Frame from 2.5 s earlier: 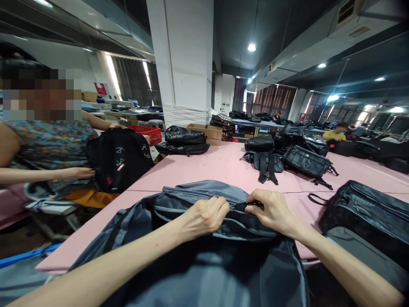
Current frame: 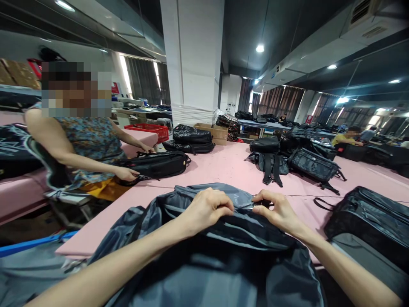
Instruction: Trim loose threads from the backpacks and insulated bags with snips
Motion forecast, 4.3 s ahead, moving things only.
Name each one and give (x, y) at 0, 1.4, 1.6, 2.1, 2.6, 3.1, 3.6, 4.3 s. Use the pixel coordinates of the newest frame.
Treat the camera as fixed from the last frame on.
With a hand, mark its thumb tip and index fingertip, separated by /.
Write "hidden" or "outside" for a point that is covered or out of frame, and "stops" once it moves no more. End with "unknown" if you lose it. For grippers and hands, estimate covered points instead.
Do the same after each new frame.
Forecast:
black camouflage backpack with gray lining: (211, 254) (203, 252) (203, 252) (204, 250) (203, 251) (203, 252) (199, 252) (200, 250)
small black thread snips: (257, 204) (233, 198) (233, 200) (231, 197) (235, 200) (228, 197) (245, 190) (243, 198)
left hand: (232, 212)/(232, 215) (206, 188)/(203, 194) (205, 187)/(203, 194) (204, 188)/(203, 194) (204, 190)/(203, 196) (203, 191)/(204, 196) (227, 212)/(227, 210) (221, 198)/(217, 204)
right hand: (253, 207)/(253, 205) (240, 201)/(236, 203) (240, 202)/(238, 205) (237, 199)/(238, 200) (236, 202)/(239, 200) (232, 198)/(234, 196) (243, 193)/(243, 189) (242, 202)/(243, 198)

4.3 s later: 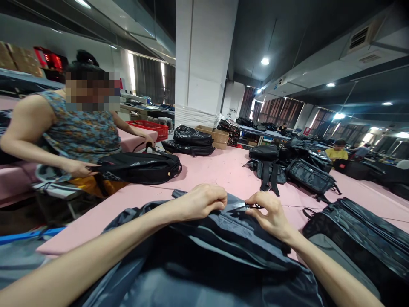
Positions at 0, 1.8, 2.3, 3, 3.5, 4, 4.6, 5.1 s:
black camouflage backpack with gray lining: (201, 258) (209, 229) (211, 240) (223, 222) (217, 226) stops
small black thread snips: (247, 206) (345, 220) (274, 256) (301, 201) (269, 212) (251, 211) (247, 209) (245, 209)
left hand: (224, 205)/(221, 211) (200, 163)/(188, 168) (183, 178)/(182, 178) (208, 192)/(206, 191) (213, 189)/(208, 194) (212, 194)/(204, 197) stops
right hand: (246, 210)/(246, 206) (324, 216)/(322, 208) (257, 258)/(251, 244) (292, 198)/(294, 203) (264, 212)/(266, 205) (252, 211)/(251, 209) (248, 209)/(249, 208) (245, 208)/(246, 207)

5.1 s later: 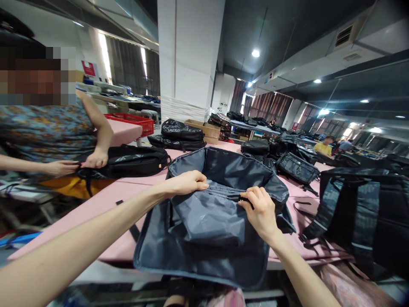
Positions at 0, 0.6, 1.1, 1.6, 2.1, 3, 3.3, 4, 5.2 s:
black camouflage backpack with gray lining: (212, 215) (212, 214) (211, 213) (211, 214) (208, 214) (207, 214) (207, 214) (206, 217) (220, 217)
small black thread snips: (240, 199) (241, 198) (235, 198) (239, 197) (226, 198) (222, 196) (220, 196) (215, 197) (285, 186)
right hand: (241, 198)/(241, 198) (241, 199)/(241, 198) (236, 198)/(237, 198) (238, 197)/(238, 195) (228, 198)/(228, 196) (222, 196)/(222, 195) (221, 195)/(221, 197) (216, 197)/(217, 195) (288, 190)/(285, 186)

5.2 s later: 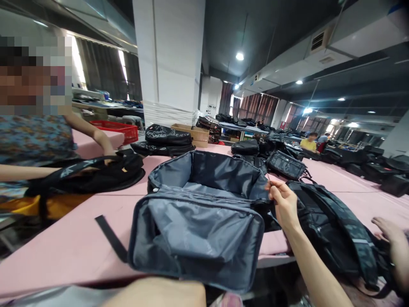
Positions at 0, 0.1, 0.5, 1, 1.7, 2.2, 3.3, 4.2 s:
black camouflage backpack with gray lining: (204, 215) (204, 215) (204, 215) (196, 234) (172, 243) (171, 245) (170, 253) (162, 261)
small black thread snips: (270, 182) (277, 186) (277, 229) (249, 202) (186, 196) (189, 195) (182, 196) (172, 198)
right hand: (272, 186)/(270, 182) (277, 191)/(276, 185) (269, 228)/(268, 228) (239, 211)/(242, 195) (189, 195)/(189, 193) (188, 194)/(190, 192) (185, 195)/(187, 193) (172, 200)/(180, 198)

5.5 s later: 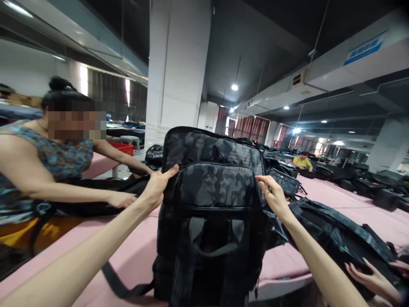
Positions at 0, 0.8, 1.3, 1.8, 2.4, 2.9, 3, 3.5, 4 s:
black camouflage backpack with gray lining: (213, 217) (207, 215) (201, 217) (212, 221) (219, 221) (218, 223) (219, 224) (217, 230) (217, 235)
small black thread snips: (262, 182) (157, 186) (206, 188) (198, 259) (195, 269) (195, 270) (196, 266) (212, 216) (215, 220)
left hand: (180, 167)/(178, 167) (170, 161)/(180, 172) (168, 166)/(178, 170) (174, 172)/(167, 162) (191, 204)/(188, 209) (193, 206)/(188, 213) (192, 203)/(189, 210) (191, 195)/(187, 204) (190, 206)/(201, 200)
right hand: (260, 182)/(256, 179) (169, 185)/(162, 187) (201, 183)/(198, 186) (200, 267)/(192, 253) (207, 266)/(193, 261) (209, 268)/(190, 262) (210, 266)/(191, 262) (212, 227)/(209, 216) (216, 225)/(214, 219)

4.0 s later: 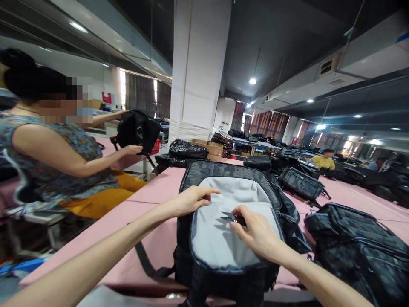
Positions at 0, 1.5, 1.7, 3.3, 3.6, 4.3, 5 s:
black camouflage backpack with gray lining: (233, 234) (233, 235) (235, 235) (241, 229) (246, 227) (242, 231) (240, 228)
small black thread snips: (233, 218) (230, 196) (249, 192) (309, 218) (305, 217) (306, 214) (309, 218)
left hand: (208, 201)/(219, 196) (181, 205)/(177, 209) (189, 213)/(211, 206) (216, 184)/(206, 192) (229, 183)/(218, 168) (189, 201)/(186, 200) (272, 213)/(269, 209)
right hand: (233, 223)/(231, 217) (228, 201)/(226, 200) (243, 185)/(241, 187) (312, 218)/(305, 215) (299, 213)/(298, 219) (301, 209)/(301, 216) (305, 218)/(304, 214)

